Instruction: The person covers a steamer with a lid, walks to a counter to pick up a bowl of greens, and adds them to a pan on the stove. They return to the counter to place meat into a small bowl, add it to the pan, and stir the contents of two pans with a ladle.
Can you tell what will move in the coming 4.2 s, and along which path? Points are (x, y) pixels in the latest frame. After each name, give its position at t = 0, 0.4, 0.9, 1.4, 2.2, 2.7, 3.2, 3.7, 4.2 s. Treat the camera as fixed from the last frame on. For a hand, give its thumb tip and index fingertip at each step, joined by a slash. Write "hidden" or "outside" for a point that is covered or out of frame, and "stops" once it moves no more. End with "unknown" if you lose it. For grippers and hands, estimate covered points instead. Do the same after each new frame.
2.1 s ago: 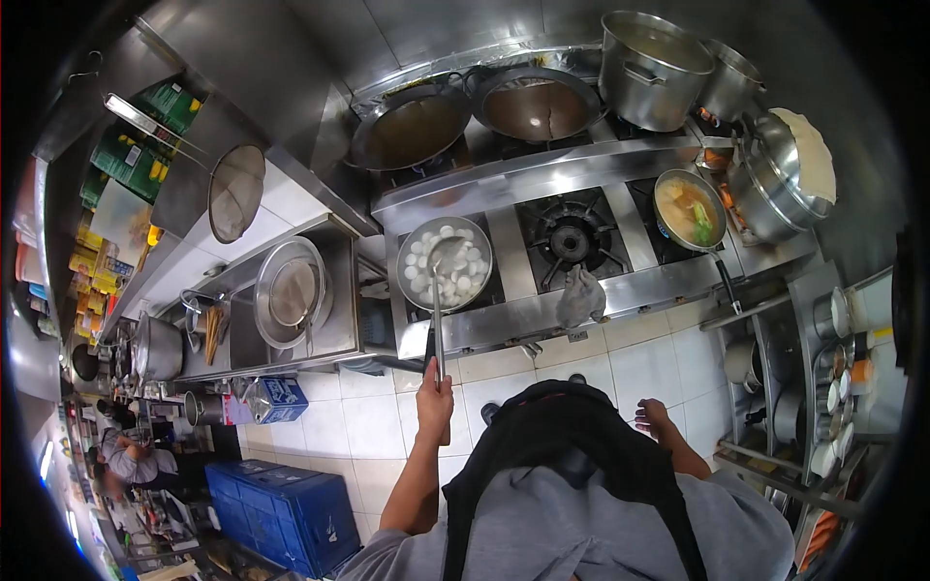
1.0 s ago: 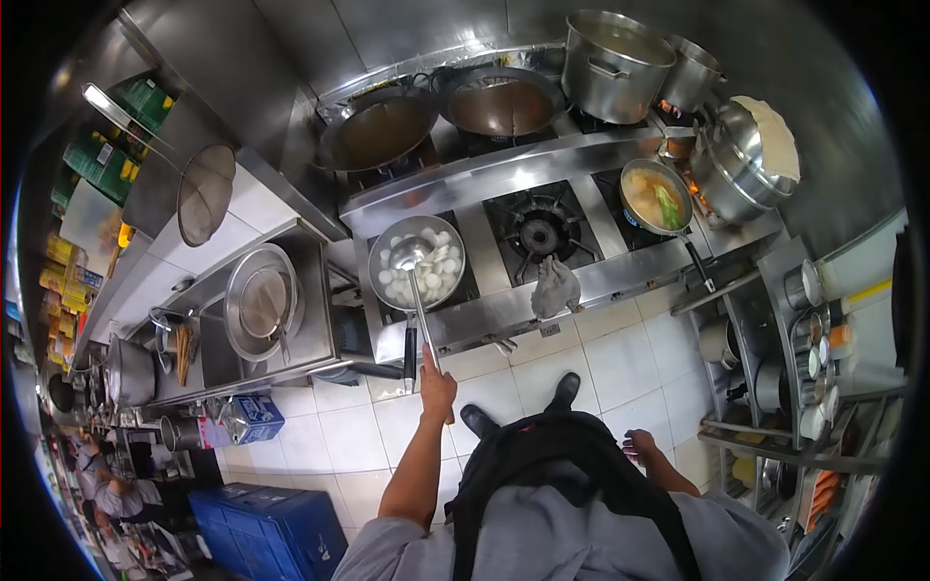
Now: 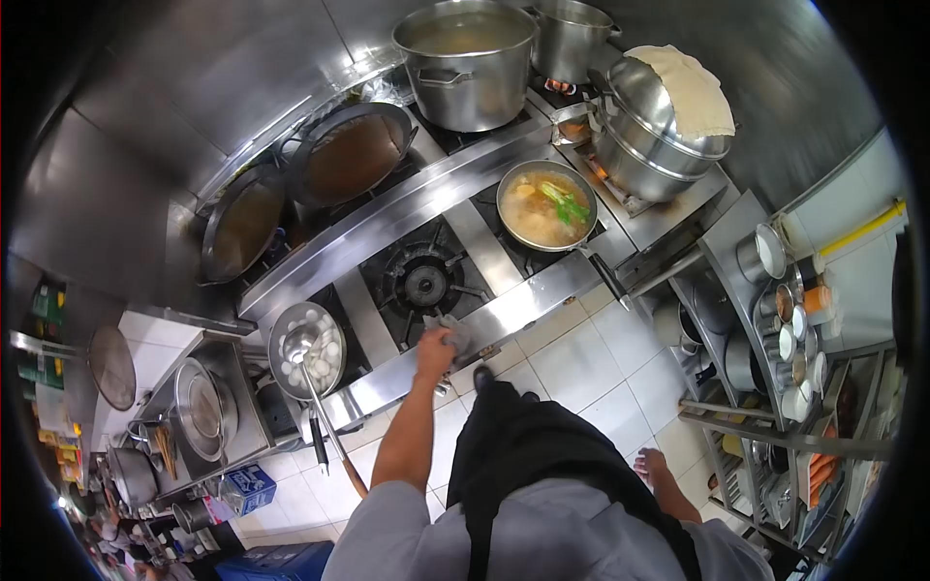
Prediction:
grey wiping cloth: (449, 336) (372, 249) (460, 212) (431, 347) (607, 242) (485, 316) (463, 338) (441, 360) (370, 358)
left hand: (452, 347)/(451, 331) (376, 254)/(372, 245) (478, 233)/(475, 210) (449, 361)/(440, 346) (625, 263)/(620, 243) (504, 337)/(494, 320) (337, 416)/(325, 411) (438, 377)/(434, 366) (396, 366)/(374, 356)
right hand: (643, 449)/(642, 452) (646, 449)/(642, 451) (645, 392)/(641, 396) (674, 384)/(670, 389) (704, 479)/(702, 481) (695, 437)/(693, 440) (608, 397)/(610, 400) (581, 411)/(585, 414) (638, 390)/(635, 391)

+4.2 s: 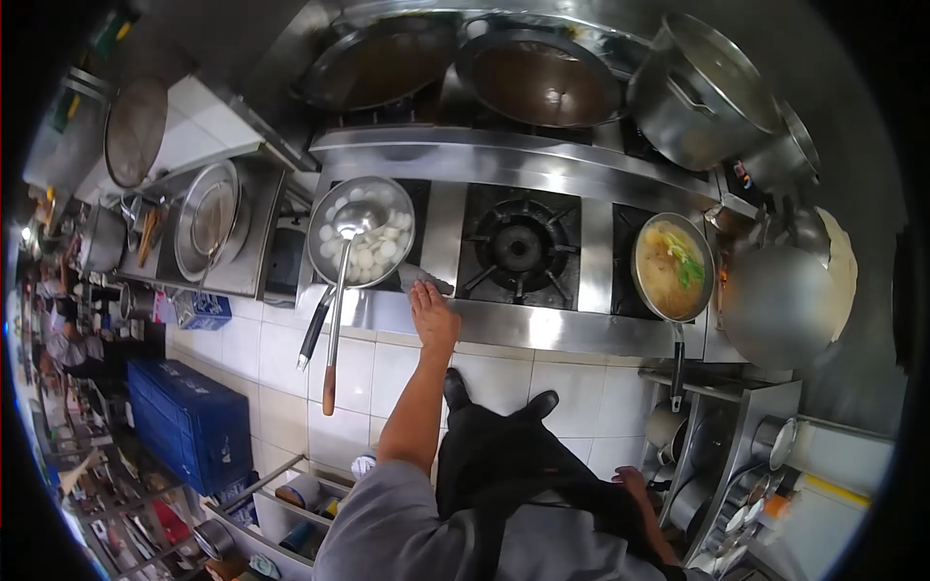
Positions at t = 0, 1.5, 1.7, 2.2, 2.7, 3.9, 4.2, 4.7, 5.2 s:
grey wiping cloth: (423, 280) (593, 196) (601, 255) (589, 310) (581, 312) stops
left hand: (445, 306)/(430, 282) (596, 213)/(610, 202) (605, 268)/(618, 261) (581, 337)/(594, 317) (514, 436)/(518, 425) (517, 557)/(517, 553) (521, 551)/(522, 547) (528, 543)/(529, 537) (536, 553)/(535, 544)
right hand: (623, 471)/(619, 470) (577, 504)/(573, 503) (591, 504)/(586, 502) (630, 489)/(626, 487) (649, 506)/(646, 507) (838, 305)/(841, 305) (839, 308)/(841, 307) (839, 309)/(841, 309) (807, 393)/(811, 384)

